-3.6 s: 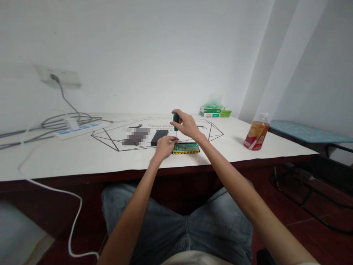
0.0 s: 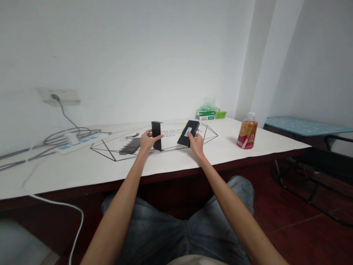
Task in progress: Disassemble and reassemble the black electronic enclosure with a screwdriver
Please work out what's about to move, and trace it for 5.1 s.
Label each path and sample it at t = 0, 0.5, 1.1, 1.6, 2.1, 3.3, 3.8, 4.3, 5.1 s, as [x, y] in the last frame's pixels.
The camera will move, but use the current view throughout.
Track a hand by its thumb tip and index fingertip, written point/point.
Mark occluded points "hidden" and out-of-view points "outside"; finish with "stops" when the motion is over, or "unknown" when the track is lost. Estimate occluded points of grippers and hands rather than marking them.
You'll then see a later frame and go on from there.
enclosure base with circuit board and yellow ports: [188, 133] [187, 134] [186, 134] [186, 134] [180, 141] [178, 143] stops
black metal enclosure cover: [157, 135] [150, 139] [158, 152] [162, 139] [173, 149] [171, 150] [173, 151] [174, 150] [176, 149]
left hand: [163, 136]/[155, 131] [156, 138]/[147, 138] [151, 141]/[151, 144] [158, 142]/[158, 138] [172, 144]/[174, 141] [173, 142]/[172, 142] [173, 143]/[173, 142] [174, 142]/[174, 142] [176, 142]/[176, 142]
right hand: [188, 132]/[190, 138] [188, 133]/[191, 139] [187, 133]/[190, 138] [187, 130]/[189, 138] [180, 135]/[184, 142] [178, 139]/[182, 146] stops

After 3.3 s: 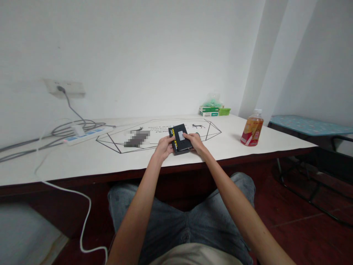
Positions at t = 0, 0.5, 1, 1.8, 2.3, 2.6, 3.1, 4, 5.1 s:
enclosure base with circuit board and yellow ports: [182, 138] [181, 138] [183, 138] [182, 139] [181, 140] [182, 143] [181, 142] [181, 144] [165, 146]
black metal enclosure cover: [175, 144] [177, 145] [178, 145] [180, 144] [181, 144] [182, 145] [180, 145] [181, 146] [165, 149]
left hand: [177, 137]/[176, 136] [177, 137]/[177, 137] [178, 137]/[178, 137] [180, 137]/[180, 136] [180, 137]/[181, 136] [182, 139]/[182, 136] [182, 138]/[183, 137] [193, 146]/[188, 137] [186, 150]/[177, 142]
right hand: [182, 134]/[186, 140] [181, 133]/[187, 142] [184, 131]/[189, 139] [183, 133]/[188, 141] [182, 132]/[188, 142] [184, 132]/[189, 144] [185, 132]/[187, 141] [190, 129]/[192, 132] [204, 125]/[206, 127]

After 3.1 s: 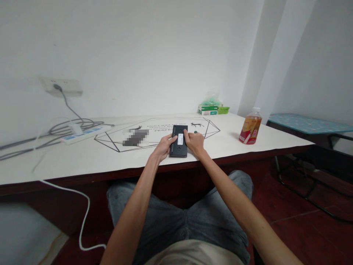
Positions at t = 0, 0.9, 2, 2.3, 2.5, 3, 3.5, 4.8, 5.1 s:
green and black screwdriver: hidden hidden [207, 125] [201, 126] [199, 126] [198, 127] stops
enclosure base with circuit board and yellow ports: [179, 141] [180, 142] [163, 145] stops
black metal enclosure cover: [178, 144] [180, 144] [163, 148] stops
left hand: [181, 136]/[181, 135] [191, 145]/[186, 136] [185, 148]/[176, 141] [183, 147]/[177, 140] [185, 147]/[178, 140] [184, 144]/[181, 141] [180, 141]/[180, 142] stops
right hand: [183, 131]/[185, 140] [188, 128]/[190, 130] [202, 124]/[204, 126] [197, 126]/[199, 127] [194, 126]/[197, 128] [193, 126]/[196, 127] [190, 127]/[192, 129] stops

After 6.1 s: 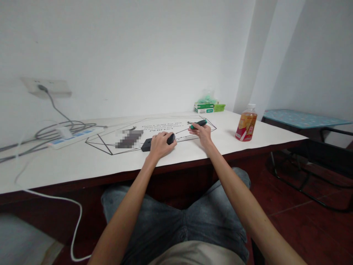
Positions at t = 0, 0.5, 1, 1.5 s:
green and black screwdriver: [195, 126] [194, 127] [195, 128] [195, 135]
left hand: [174, 140]/[174, 135] [174, 140]/[174, 134] [175, 141]/[175, 136] [176, 146]/[174, 142]
right hand: [191, 123]/[194, 125] [189, 124]/[193, 126] [189, 125]/[199, 122] [194, 128]/[198, 133]

